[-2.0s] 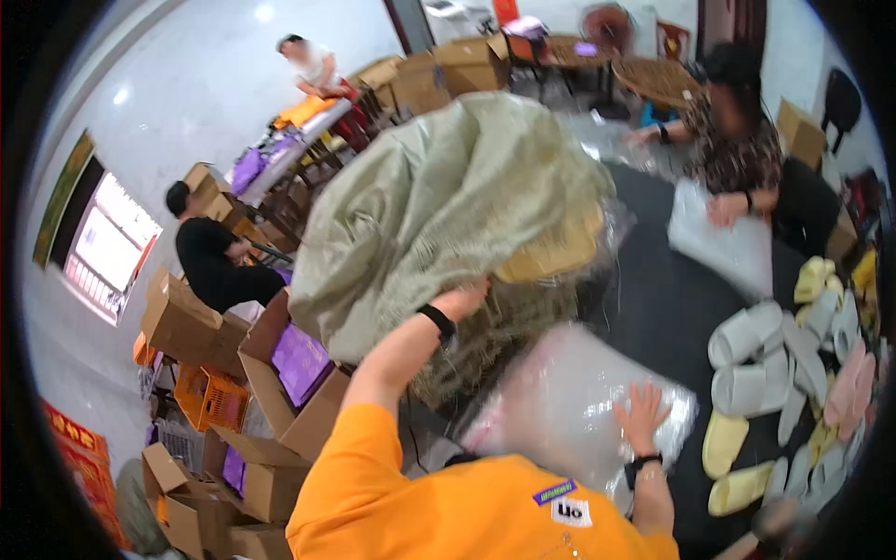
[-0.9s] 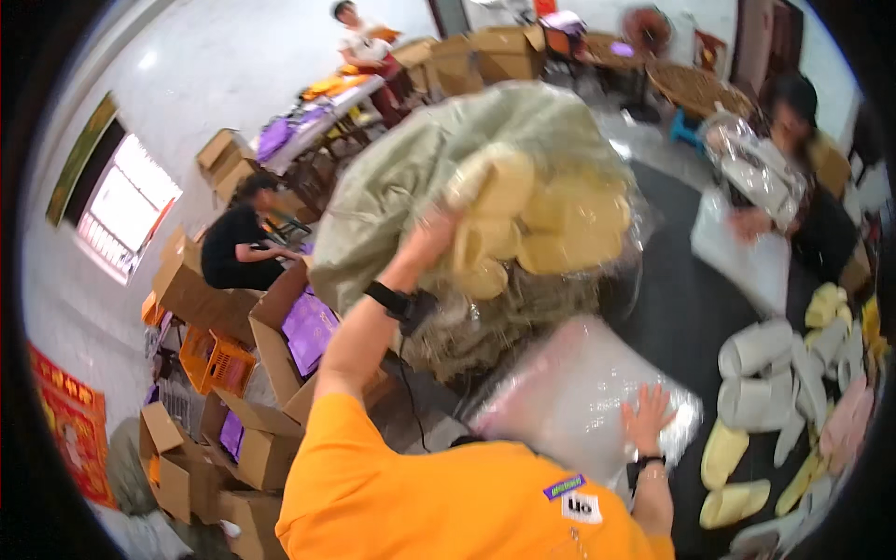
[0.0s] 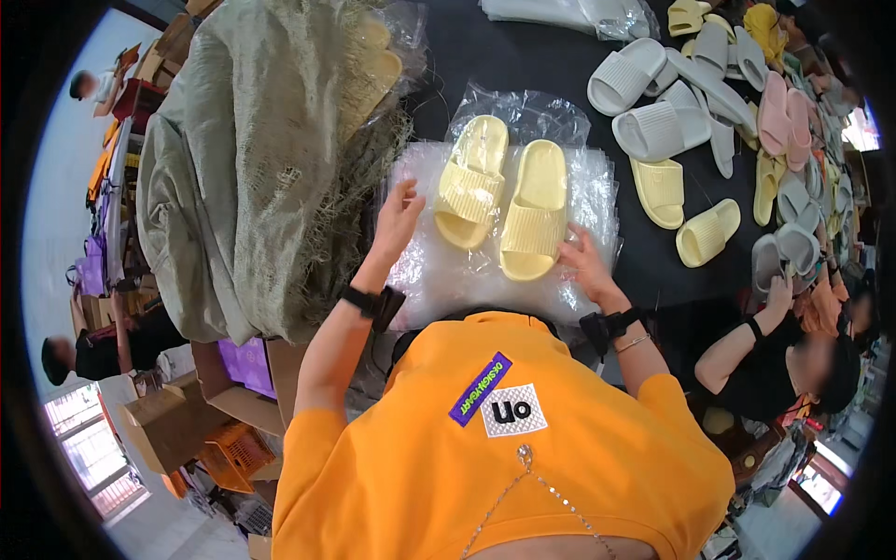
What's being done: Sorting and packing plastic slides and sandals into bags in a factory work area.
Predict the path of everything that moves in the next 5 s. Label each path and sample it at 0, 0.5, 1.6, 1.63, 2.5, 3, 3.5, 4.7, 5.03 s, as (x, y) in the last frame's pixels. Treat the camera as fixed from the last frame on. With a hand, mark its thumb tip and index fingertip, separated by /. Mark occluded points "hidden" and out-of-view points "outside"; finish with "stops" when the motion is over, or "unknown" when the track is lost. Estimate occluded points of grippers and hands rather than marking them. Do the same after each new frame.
pair of yellow slides: (503, 199) (523, 210) (512, 244) (511, 244) (504, 236) (504, 236) (520, 230) (460, 214) (468, 220)
clear plastic bag: (510, 179) (517, 192) (496, 235) (493, 236) (494, 230) (495, 231) (504, 228) (513, 226) (512, 228)
left hand: (423, 194)/(417, 180) (475, 250)/(472, 234) (419, 265)/(439, 249) (415, 256)/(434, 242) (407, 182)/(392, 154) (393, 211)/(395, 195) (477, 254)/(505, 221) (454, 222)/(459, 207) (464, 229)/(470, 216)
right hand: (560, 244)/(570, 226) (584, 241)/(590, 209) (593, 237)/(603, 219) (593, 237)/(604, 219) (594, 222)/(592, 215) (600, 237)/(597, 230) (573, 269)/(591, 235) (580, 286)/(577, 276) (554, 259)/(566, 225)

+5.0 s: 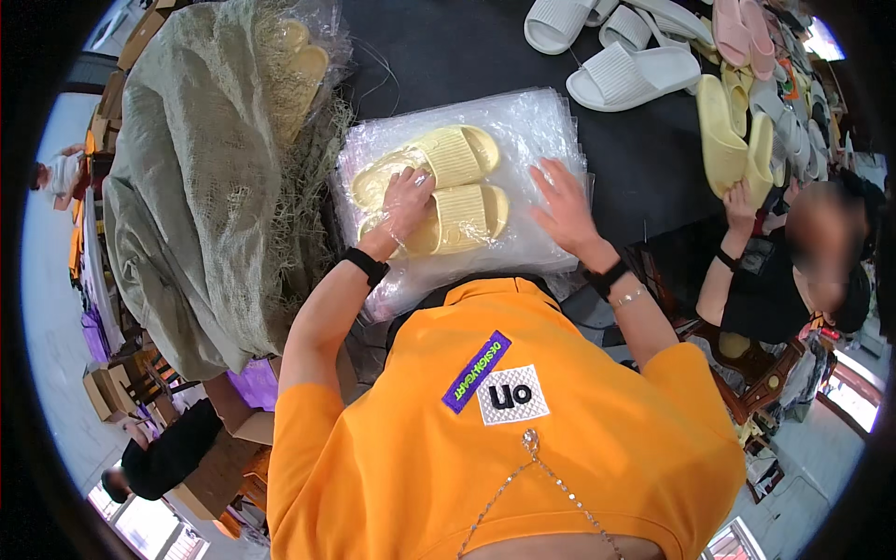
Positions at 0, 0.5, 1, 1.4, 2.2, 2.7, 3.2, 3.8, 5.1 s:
pair of yellow slides: (431, 192) (337, 212) (441, 168) (405, 192) (432, 140) (438, 212) (463, 206) (584, 111) (677, 43)
large green woven sack: (220, 189) (220, 189) (220, 189) (220, 189) (220, 189) (220, 189) (220, 189) (220, 189) (170, 231)
left hand: (427, 202)/(429, 187) (322, 222)/(315, 207) (420, 178)/(417, 144) (397, 195)/(393, 186) (424, 141)/(425, 130) (436, 221)/(439, 207) (444, 222)/(448, 207) (425, 228)/(419, 197) (195, 205)/(190, 188)
right hand: (525, 211)/(530, 173) (497, 228)/(506, 167) (493, 187)/(488, 159) (521, 141)/(518, 113) (504, 268)/(496, 232) (513, 250)/(515, 213) (523, 208)/(514, 165) (615, 136)/(614, 119) (487, 231)/(476, 220)

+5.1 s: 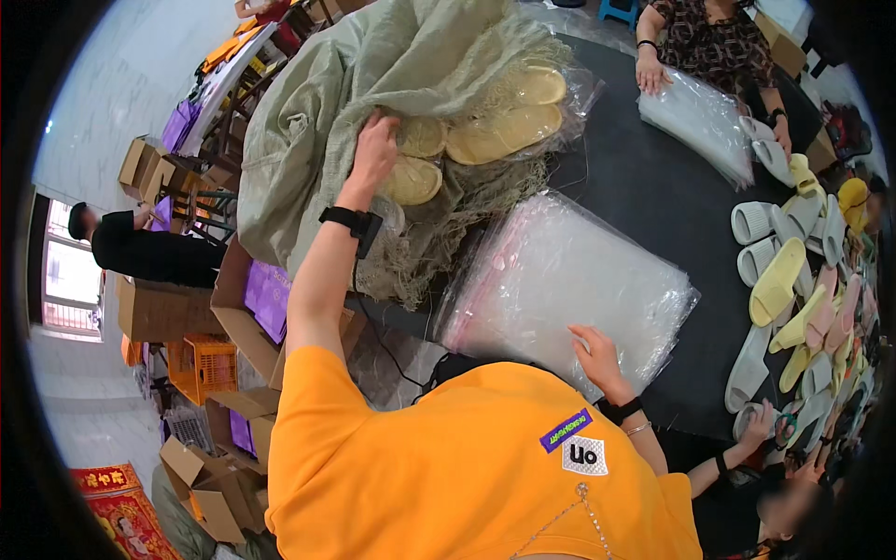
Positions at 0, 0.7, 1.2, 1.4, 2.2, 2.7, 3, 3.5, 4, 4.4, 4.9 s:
pair of yellow slides: (507, 116) (507, 116) (507, 116) (507, 116) (525, 133) (538, 155) (541, 122) (595, 230) (576, 277) (575, 278) (567, 271)
clear plastic bag: (525, 113) (525, 113) (525, 113) (525, 113) (542, 133) (552, 153) (554, 118) (601, 213) (575, 258) (572, 262) (567, 259)
large green woven sack: (378, 133) (391, 121) (399, 117) (382, 113) (391, 131) stops
left hand: (388, 133)/(394, 116) (485, 178)/(485, 164) (443, 96)/(445, 88) (443, 57)/(439, 54) (492, 105)/(467, 101) (501, 129)/(492, 133) (494, 107)/(506, 110) (544, 257)/(556, 260) (565, 171)/(567, 160) (534, 198)/(540, 208) (532, 217)/(536, 195)
right hand: (576, 342)/(574, 329) (569, 341)/(568, 328) (572, 340)/(572, 327) (570, 337)/(569, 325) (571, 335)/(573, 325) (573, 333)/(573, 324) (572, 332)/(571, 323) (616, 306)/(615, 290) (630, 330)/(638, 313) (619, 328)/(624, 315) (612, 318)/(619, 311)

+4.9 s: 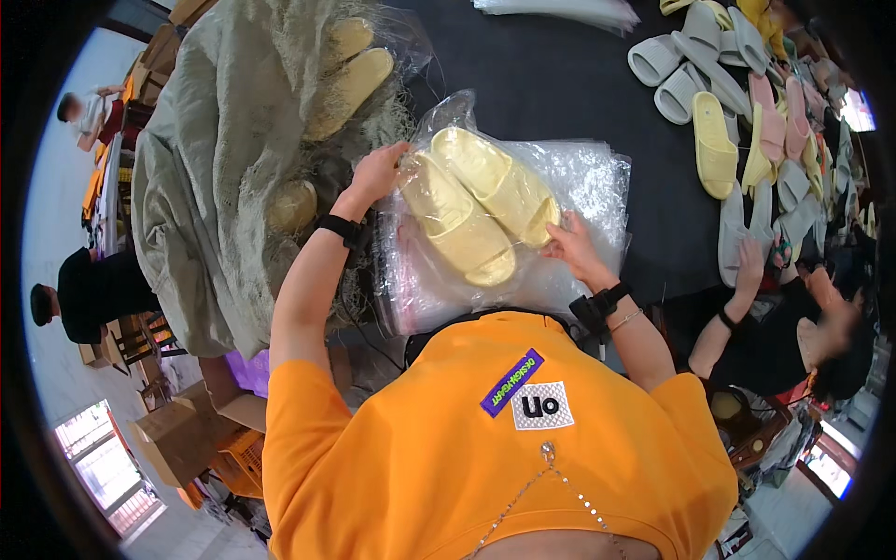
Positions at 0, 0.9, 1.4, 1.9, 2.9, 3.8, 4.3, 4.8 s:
pair of yellow slides: (476, 204) (491, 222) (498, 228) (386, 216) (488, 214) (466, 150) (502, 245) (376, 202)
clear plastic bag: (469, 193) (498, 219) (504, 224) (516, 223) (521, 224) (512, 223) (488, 215) (515, 227)
left hand: (414, 171)/(408, 148) (469, 274)/(495, 192) (500, 240)/(503, 221) (381, 223)/(382, 203) (483, 222)/(489, 205) (466, 153)/(463, 143) (498, 251)/(508, 241) (363, 212)/(358, 188)
right hand: (548, 224)/(554, 211) (583, 203)/(584, 193) (573, 224)/(573, 217) (606, 214)/(609, 205) (573, 279)/(573, 269) (567, 282)/(566, 279) (578, 263)/(573, 253) (599, 285)/(597, 276)

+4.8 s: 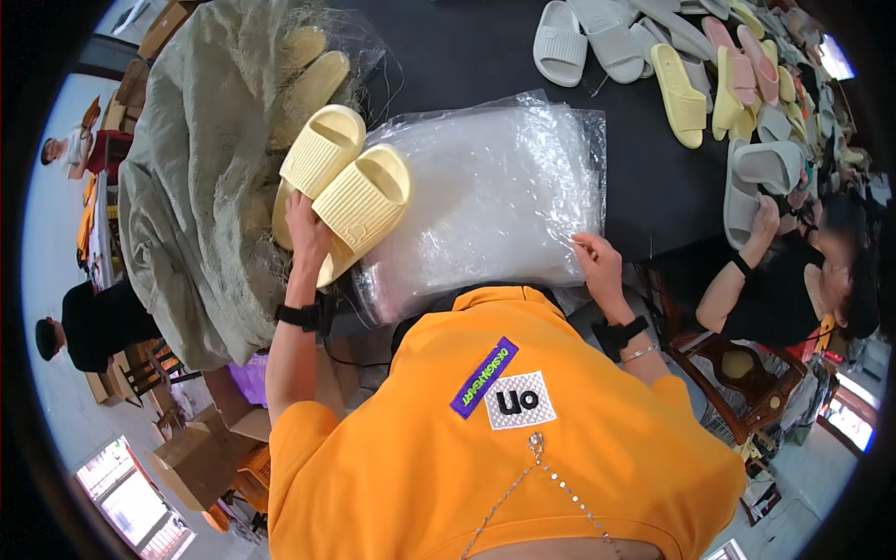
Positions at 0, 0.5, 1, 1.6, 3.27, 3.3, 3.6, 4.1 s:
pair of yellow slides: (343, 193) (430, 216) (417, 196) (681, 92) (676, 78) stops
clear plastic bag: (483, 199) (486, 196) (486, 196) (486, 196) (464, 206) stops
left hand: (331, 204)/(323, 181) (420, 229)/(423, 213) (408, 219)/(415, 197) (452, 225)/(449, 196) (394, 234)/(343, 214) (393, 232)/(343, 213) (399, 231)/(341, 209) (450, 296)/(447, 252)
right hand: (578, 247)/(575, 238) (528, 264)/(541, 218) (515, 222)/(520, 171) (709, 143)/(730, 130) (531, 182)/(557, 143) (530, 181)/(557, 142) (498, 271)/(484, 228) (497, 289)/(488, 243)

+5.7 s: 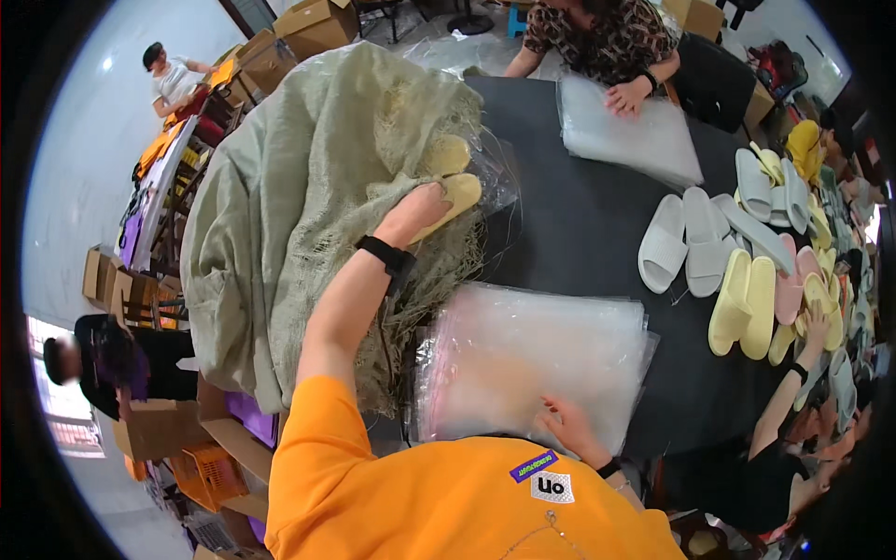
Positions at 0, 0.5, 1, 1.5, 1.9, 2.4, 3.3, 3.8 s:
bagged pair of yellow slides: (445, 185) (445, 185) (451, 171) (453, 206) (467, 214) (541, 313) (454, 490) (551, 395)
left hand: (452, 205)/(436, 195) (355, 253)/(340, 239) (463, 191)/(471, 177) (461, 174)/(459, 164) (399, 140)/(412, 129) (518, 275)/(538, 255) (232, 508)/(222, 356) (450, 271)/(505, 283)
right hand: (544, 415)/(545, 398) (554, 356)/(555, 335) (542, 354)/(546, 330) (542, 355)/(544, 334) (536, 348)/(538, 331) (561, 305)/(519, 299) (509, 379)/(493, 343) (539, 329)/(534, 305)

